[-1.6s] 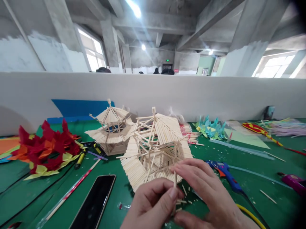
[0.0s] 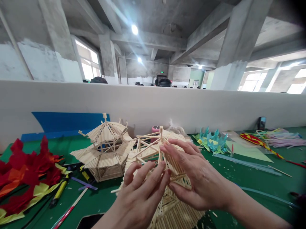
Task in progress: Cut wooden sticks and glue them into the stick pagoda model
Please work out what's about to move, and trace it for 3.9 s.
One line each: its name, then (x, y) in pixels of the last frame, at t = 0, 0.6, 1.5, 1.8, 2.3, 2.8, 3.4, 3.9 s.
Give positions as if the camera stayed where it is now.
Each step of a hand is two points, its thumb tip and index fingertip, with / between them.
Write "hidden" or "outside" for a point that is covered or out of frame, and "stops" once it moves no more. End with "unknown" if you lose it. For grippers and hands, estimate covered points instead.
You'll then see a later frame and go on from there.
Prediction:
short wooden stick: (165, 165) (164, 161) (166, 162) (166, 160) (166, 159) (166, 158) (166, 158) (164, 166)
left hand: (161, 190)/(169, 174) (162, 187)/(170, 174) (161, 188)/(169, 172) (161, 186)/(170, 172) (158, 185)/(170, 171) stops
right hand: (176, 184)/(164, 147) (176, 183)/(172, 147) (176, 182)/(174, 145) (178, 182)/(176, 145) (177, 181)/(174, 144) (177, 182)/(175, 145) (178, 182)/(175, 145) (189, 195)/(184, 188)

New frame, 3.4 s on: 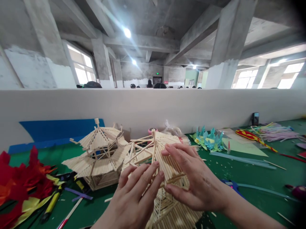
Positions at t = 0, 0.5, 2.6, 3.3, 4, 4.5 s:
short wooden stick: (159, 163) (158, 171) outside outside outside outside
left hand: (153, 191)/(163, 177) (151, 190)/(164, 177) outside unknown
right hand: (171, 187)/(166, 149) (182, 200)/(178, 193) outside outside outside outside

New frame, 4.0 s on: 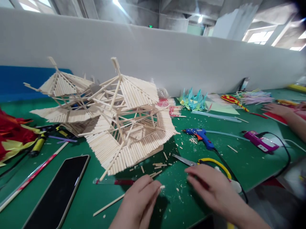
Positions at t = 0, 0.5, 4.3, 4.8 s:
short wooden stick: (161, 188) (157, 171) hidden hidden
left hand: (158, 192)/(167, 193) (160, 171)/(162, 177) unknown
right hand: (192, 182)/(186, 175) (213, 172)/(207, 166) unknown

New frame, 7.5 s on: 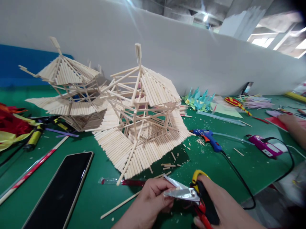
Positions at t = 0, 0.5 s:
short wooden stick: (167, 193) (168, 185)
left hand: (179, 196)/(180, 202) (178, 186)/(178, 193)
right hand: (201, 219)/(196, 194) (198, 211)/(194, 194)

